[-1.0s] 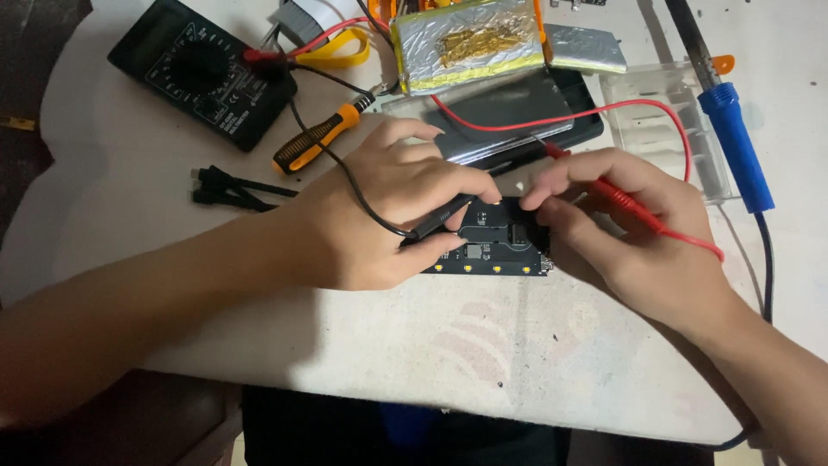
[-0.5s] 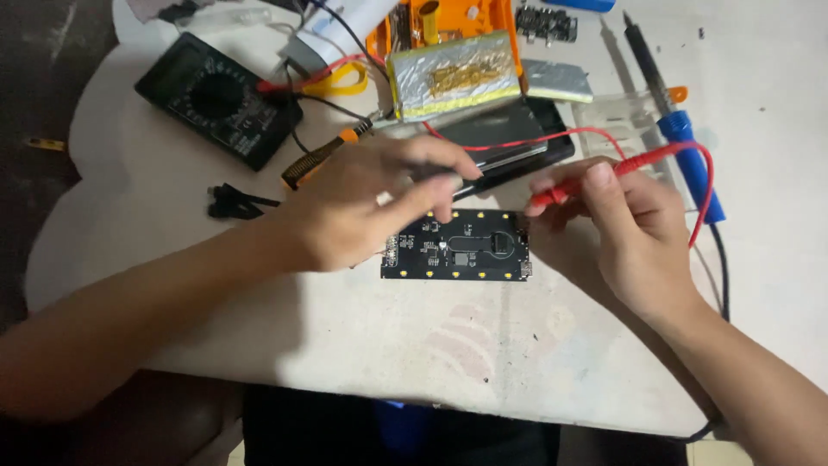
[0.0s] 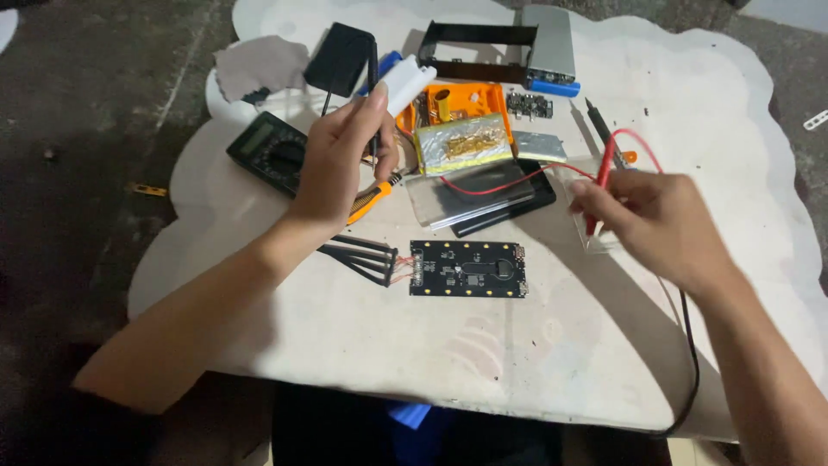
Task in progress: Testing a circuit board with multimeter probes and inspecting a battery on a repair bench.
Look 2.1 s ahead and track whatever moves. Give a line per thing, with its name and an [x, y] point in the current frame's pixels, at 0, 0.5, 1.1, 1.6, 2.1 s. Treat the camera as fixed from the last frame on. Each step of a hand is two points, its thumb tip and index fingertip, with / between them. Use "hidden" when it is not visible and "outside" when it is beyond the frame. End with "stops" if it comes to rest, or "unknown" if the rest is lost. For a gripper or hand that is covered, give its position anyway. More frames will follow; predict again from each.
black multimeter probe: [374, 93] [385, 96] [424, 112] [430, 106] [430, 106]
red multimeter probe: [600, 186] [605, 115] stops
left hand: [380, 98]/[387, 152] [407, 109]/[420, 131] [430, 146]/[433, 141] [439, 165]/[436, 117] [437, 157]/[441, 135]
right hand: [576, 190]/[574, 215] [602, 125]/[607, 123] [647, 127]/[637, 127] [599, 156]/[595, 153] [585, 164]/[581, 162]

